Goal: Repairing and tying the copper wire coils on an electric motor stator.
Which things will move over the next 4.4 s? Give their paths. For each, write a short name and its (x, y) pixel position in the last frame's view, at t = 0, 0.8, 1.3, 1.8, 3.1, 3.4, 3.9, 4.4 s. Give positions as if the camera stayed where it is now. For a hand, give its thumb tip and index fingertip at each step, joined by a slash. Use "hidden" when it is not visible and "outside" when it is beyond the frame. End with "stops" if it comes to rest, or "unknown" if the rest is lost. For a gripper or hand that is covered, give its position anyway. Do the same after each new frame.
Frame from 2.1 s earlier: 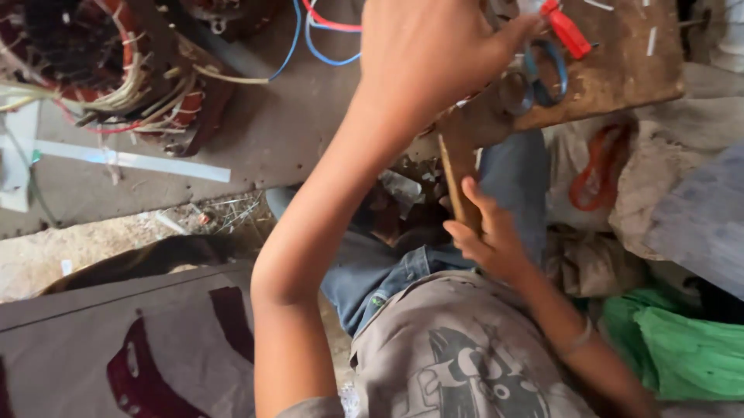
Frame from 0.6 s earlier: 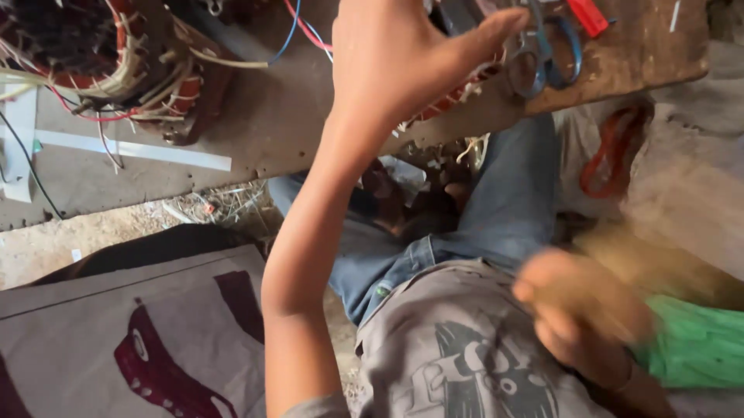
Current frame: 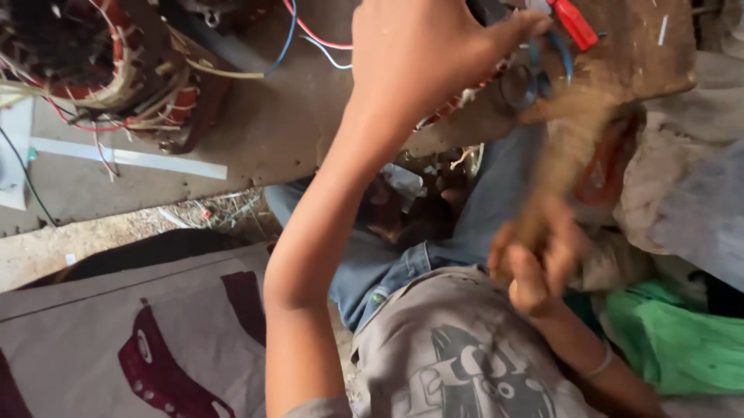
small motor stator with copper coils and lead wires: (456, 60) (455, 62) (455, 63) (449, 77) (458, 63) (456, 63) (455, 68) (493, 58)
flat wooden stick: (558, 168) (483, 204) (552, 194) (691, 350) (454, 198) (453, 201) (618, 264) (557, 187)
right hand: (487, 234)/(496, 185) (495, 232)/(508, 197) (537, 255)/(572, 206) (593, 310)/(662, 277) (504, 290)/(494, 242) (474, 261)/(476, 214) (512, 272)/(507, 245) (533, 264)/(566, 220)

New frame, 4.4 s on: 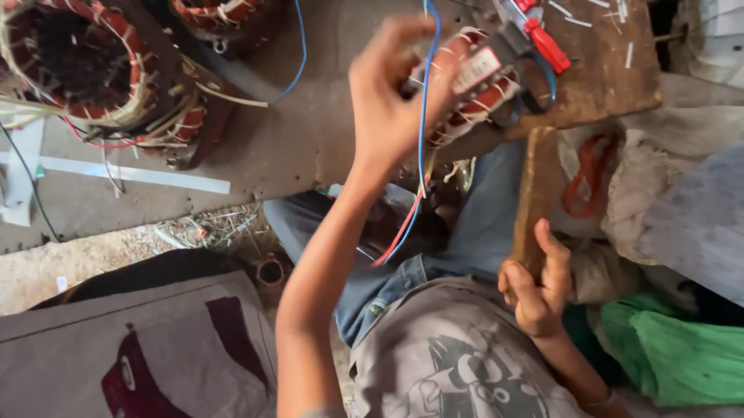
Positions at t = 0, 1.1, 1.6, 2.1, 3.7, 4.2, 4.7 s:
small motor stator with copper coils and lead wires: (465, 81) hidden (432, 74) (438, 76) hidden hidden hidden
flat wooden stick: (535, 197) (636, 312) (445, 201) (483, 190) (501, 180) (444, 166) (515, 168)
right hand: (517, 273)/(545, 229) (479, 264)/(490, 220) (471, 257)/(466, 220) (488, 248)/(490, 244) (435, 250)/(430, 211) (441, 233)/(451, 190) (505, 251)/(512, 200)

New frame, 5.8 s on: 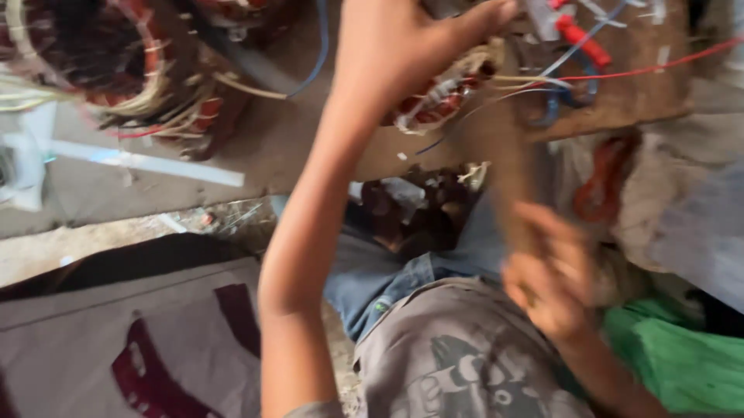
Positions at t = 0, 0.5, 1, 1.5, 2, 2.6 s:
small motor stator with copper coils and lead wires: (439, 64) (436, 67) (440, 62) (405, 80) (404, 128) (402, 128)
flat wooden stick: (511, 186) (455, 194) (550, 188) (559, 145) hidden hidden
red-handled screwdriver: (558, 2) (558, 2) (558, 2) (558, 2) (558, 2) outside
left hand: (504, 10)/outside (501, 17)/outside (509, 9)/outside (451, 22)/(414, 9) (396, 130)/(409, 104) (495, 146)/(459, 129)
right hand: (516, 263)/(516, 212) (468, 252)/(469, 210) (523, 278)/(541, 239) (568, 236)/(568, 192) unknown

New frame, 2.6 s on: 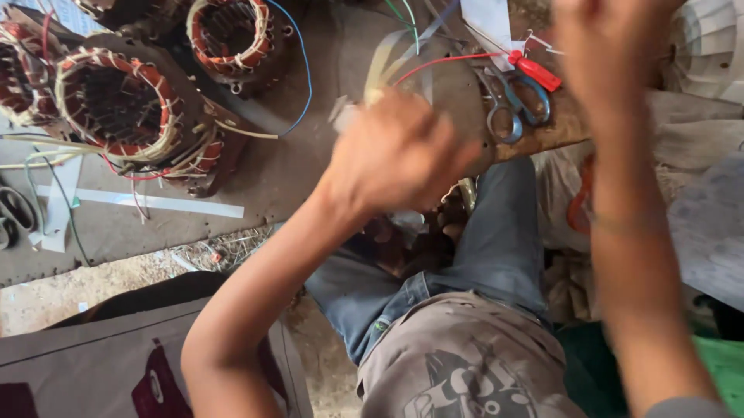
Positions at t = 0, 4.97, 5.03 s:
small motor stator with copper coils and lead wires: (384, 145) (425, 127) (418, 116)
red-handled screwdriver: (591, 7) (443, 179) (444, 165)
left hand: (467, 156)/(434, 143) (456, 120)/(436, 96) (446, 111)/(431, 97)
right hand: (576, 11)/(584, 23) (438, 193)/(431, 167) (433, 184)/(428, 160)

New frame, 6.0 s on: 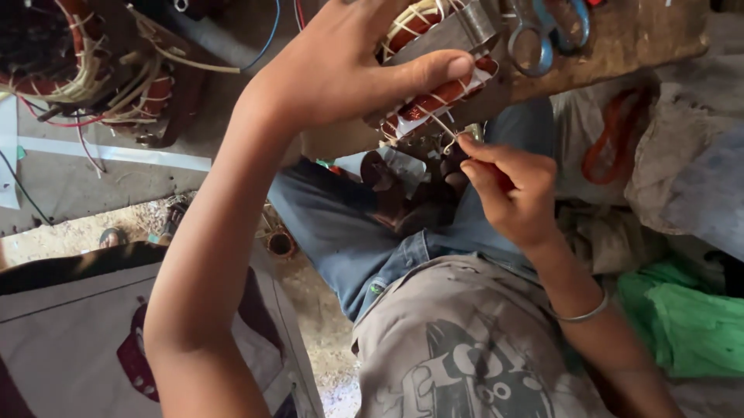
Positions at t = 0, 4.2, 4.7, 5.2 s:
small motor stator with copper coils and lead wires: (436, 60) (403, 75) (396, 69) (405, 73)
red-handled screwdriver: (482, 165) (436, 151) (444, 141) (444, 145)
left hand: (457, 75)/outside (454, 44)/(414, 36) (436, 34)/(420, 29) unknown
right hand: (467, 162)/(465, 140) (433, 164)/(422, 136) (423, 152)/(408, 114) (423, 158)/(406, 127)

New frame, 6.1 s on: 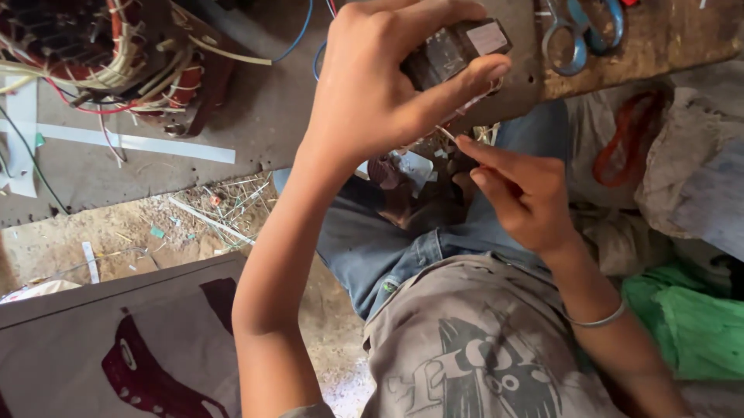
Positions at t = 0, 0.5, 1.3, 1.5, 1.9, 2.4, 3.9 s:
small motor stator with copper coils and lead wires: (451, 67) (450, 55) (461, 58) (456, 55) (439, 61) (438, 58) (461, 77)
red-handled screwdriver: (463, 146) (459, 139) (463, 141) (457, 141) (449, 136) (437, 134) hidden
left hand: (496, 71)/(474, 16) (495, 51)/(462, 15) (489, 75)/(476, 20) (500, 59)/(474, 13) (473, 53)/(453, 33) (462, 60)/(452, 28) (498, 90)/(485, 18)
right hand: (476, 170)/(466, 137) (471, 165)/(458, 134) (479, 169)/(465, 140) (468, 170)/(457, 141) (456, 165)/(451, 139) (450, 167)/(438, 134) (455, 183)/(446, 142)

